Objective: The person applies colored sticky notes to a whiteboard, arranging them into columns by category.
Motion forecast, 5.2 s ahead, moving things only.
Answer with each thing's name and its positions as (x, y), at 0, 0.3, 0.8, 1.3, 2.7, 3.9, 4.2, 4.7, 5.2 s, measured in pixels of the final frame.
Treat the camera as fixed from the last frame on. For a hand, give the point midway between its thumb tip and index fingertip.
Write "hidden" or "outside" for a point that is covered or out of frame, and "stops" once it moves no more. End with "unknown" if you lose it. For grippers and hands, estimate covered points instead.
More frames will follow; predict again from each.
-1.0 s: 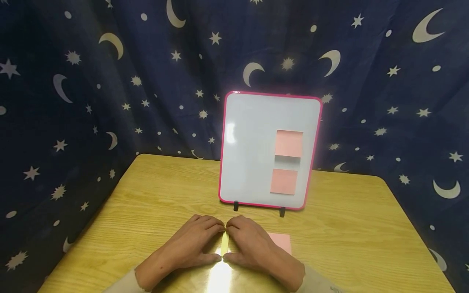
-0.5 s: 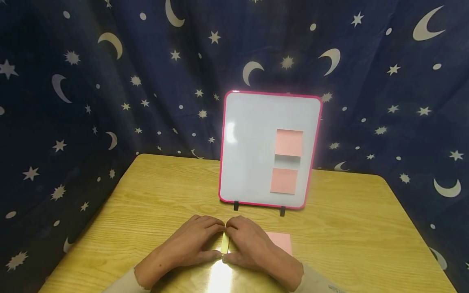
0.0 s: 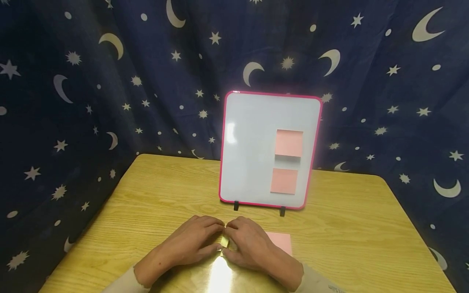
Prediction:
narrow yellow sticky note: (224, 242) (224, 242) (224, 242) (225, 240) (228, 227) (232, 201) (231, 194) (233, 185) (237, 179)
left hand: (224, 240) (224, 239) (219, 241) (222, 255) (221, 262) (224, 254) (226, 240) (225, 208) (218, 177)
right hand: (223, 243) (228, 242) (230, 235) (232, 235) (233, 225) (234, 201) (235, 196) (241, 189) (246, 184)

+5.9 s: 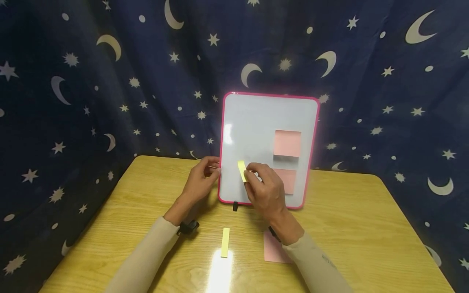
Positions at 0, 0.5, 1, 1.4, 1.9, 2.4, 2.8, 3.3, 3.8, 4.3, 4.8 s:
narrow yellow sticky note: (243, 171) (249, 159) (244, 150) (245, 145) (247, 139) stops
right hand: (252, 177) (256, 163) (249, 153) (250, 148) (252, 143) stops

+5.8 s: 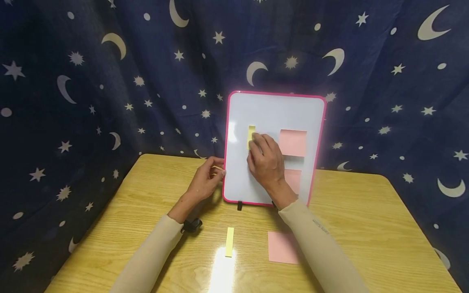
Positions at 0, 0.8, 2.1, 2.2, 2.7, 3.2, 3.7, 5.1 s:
left hand: (226, 168) (225, 167) (244, 146) (246, 145) (253, 144) stops

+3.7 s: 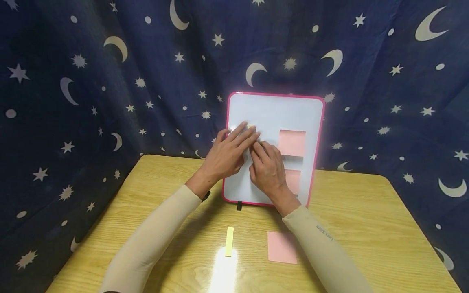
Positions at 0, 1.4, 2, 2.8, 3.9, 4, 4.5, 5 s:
left hand: (252, 143) (252, 142) (249, 143) (241, 144) (222, 161) (222, 164) (220, 179) (220, 191)
right hand: (255, 153) (254, 153) (254, 153) (253, 155) (254, 167) (254, 169) (248, 179) (244, 190)

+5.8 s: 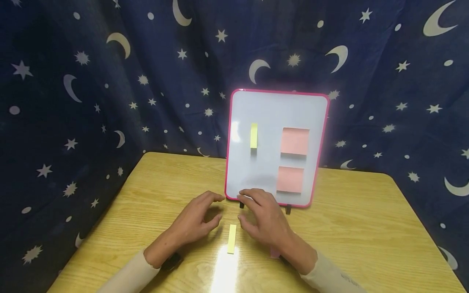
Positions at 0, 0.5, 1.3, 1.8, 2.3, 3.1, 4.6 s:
left hand: (224, 209) (224, 224) (228, 240) stops
right hand: (241, 208) (237, 223) (233, 245) (233, 248) stops

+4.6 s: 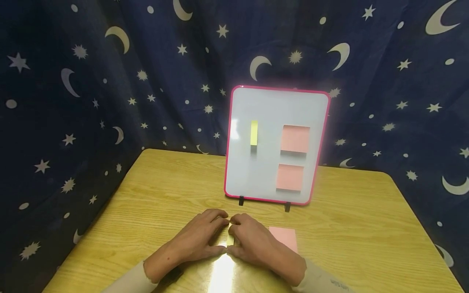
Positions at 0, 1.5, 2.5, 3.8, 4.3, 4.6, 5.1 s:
left hand: (229, 237) (229, 237) (229, 237) (227, 237) (226, 242) (225, 243) (225, 253)
right hand: (231, 247) (233, 244) (232, 246) (232, 236) (235, 234) (237, 232) (236, 229)

